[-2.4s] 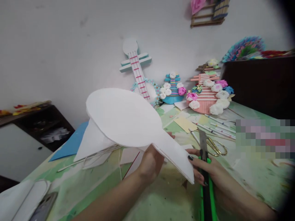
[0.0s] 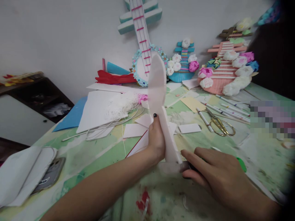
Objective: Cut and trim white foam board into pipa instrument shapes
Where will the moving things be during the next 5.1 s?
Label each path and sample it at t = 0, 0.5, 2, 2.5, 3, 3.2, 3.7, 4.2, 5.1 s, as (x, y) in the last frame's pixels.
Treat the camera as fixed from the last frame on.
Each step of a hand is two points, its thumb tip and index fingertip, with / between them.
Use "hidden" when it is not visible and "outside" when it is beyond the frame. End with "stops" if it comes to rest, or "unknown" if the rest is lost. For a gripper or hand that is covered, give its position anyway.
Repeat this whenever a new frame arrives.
white pipa-shaped foam board: (159, 106) (159, 105) (177, 95) (175, 97) (166, 103) (162, 97) (165, 101) stops
green utility knife: (198, 165) (197, 164) (197, 158) (199, 160) (196, 164) (192, 164) (190, 165) (191, 164) (193, 156)
left hand: (158, 113)/(167, 119) (159, 113)/(166, 120) (171, 116)/(179, 123) (171, 118)/(176, 126) (165, 114)/(171, 122) (159, 113)/(168, 122) (160, 116)/(168, 126) (162, 115)/(170, 126) (159, 116)/(169, 124)
right hand: (185, 171)/(185, 160) (186, 169)/(185, 158) (186, 166)/(190, 161) (187, 166)/(187, 151) (185, 168)/(188, 165) (187, 168)/(185, 168) (183, 168)/(184, 170) (183, 165)/(185, 166) (189, 159)/(188, 160)

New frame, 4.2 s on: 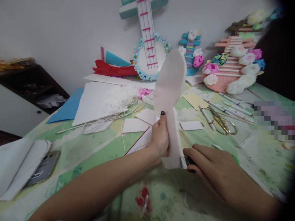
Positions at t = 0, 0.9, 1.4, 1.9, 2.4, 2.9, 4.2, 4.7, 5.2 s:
white pipa-shaped foam board: (170, 98) (168, 97) (177, 96) (173, 97) (172, 99) (177, 94) (181, 100) (185, 100) (189, 101)
green utility knife: (195, 162) (197, 154) (195, 157) (196, 154) (198, 149) (197, 152) (201, 146) (200, 150) (202, 142)
left hand: (166, 110)/(173, 122) (163, 112)/(172, 120) (169, 112)/(173, 127) (166, 112)/(175, 125) (165, 114)/(175, 124) (168, 114)/(173, 128) (172, 118)/(179, 128) unknown
right hand: (188, 164)/(187, 164) (193, 157)/(190, 158) (190, 159)/(189, 162) (194, 156)/(189, 154) (195, 153)/(190, 150) (193, 155)/(188, 153) (199, 150)/(192, 145) (198, 154)/(192, 151) (201, 147)/(195, 144)

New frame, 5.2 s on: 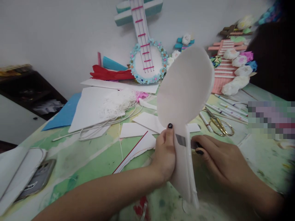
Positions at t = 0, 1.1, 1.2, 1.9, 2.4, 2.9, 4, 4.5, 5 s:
white pipa-shaped foam board: (184, 104) (192, 106) (192, 106) (190, 107) (199, 109) (196, 111) (160, 112) (193, 114) (206, 119)
green utility knife: (198, 145) (202, 142) (201, 142) (201, 140) (204, 144) (203, 140) (202, 133) hidden hidden
right hand: (198, 151)/(192, 147) (201, 147)/(196, 146) (201, 146)/(197, 146) (201, 146)/(194, 141) (203, 149)/(192, 138) (205, 146)/(192, 132) (205, 138)/(197, 128) unknown

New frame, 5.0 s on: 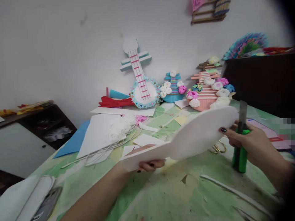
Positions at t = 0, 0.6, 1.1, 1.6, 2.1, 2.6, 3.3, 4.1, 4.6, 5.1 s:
white pipa-shaped foam board: (191, 138) (175, 127) (156, 148) (160, 163) (164, 163) (162, 163) (161, 162) (166, 152) (170, 153) (159, 122)
green utility knife: hidden (230, 152) (216, 134) (177, 135) (176, 135) (175, 134) (179, 133) (198, 120) (201, 111) (204, 119)
left hand: (155, 146)/(154, 155) (141, 116)/(146, 120) (138, 95)/(136, 115) (147, 98)/(145, 120) (154, 100)/(148, 122) (151, 98)/(147, 121) (150, 100)/(147, 122) (152, 101)/(148, 121) (159, 104)/(152, 123) (144, 99)/(141, 109)

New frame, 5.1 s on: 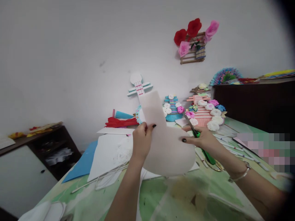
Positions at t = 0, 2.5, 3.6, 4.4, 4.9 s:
white pipa-shaped foam board: (165, 142) (167, 131) (159, 121) (166, 120) (170, 136)
green utility knife: (199, 139) (197, 142) (197, 146) (199, 135) (207, 134)
left hand: (153, 124)/(151, 132) (153, 150)/(153, 150) (151, 140)/(149, 143) (152, 136)/(148, 137) unknown
right hand: (182, 138)/(182, 134) (187, 134)/(186, 131) (186, 135)/(185, 132) (189, 128)/(189, 126) (194, 128)/(193, 127)

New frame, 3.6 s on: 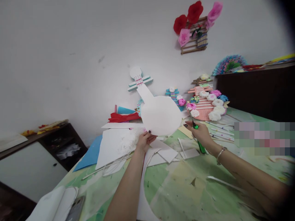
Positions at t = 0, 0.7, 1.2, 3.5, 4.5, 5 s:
white pipa-shaped foam board: (159, 113) (167, 111) (170, 124) outside outside outside
green utility knife: (197, 135) (199, 124) (206, 119) hidden hidden hidden
right hand: (186, 125)/(186, 123) (189, 117)/(189, 116) (193, 115)/(192, 114) unknown

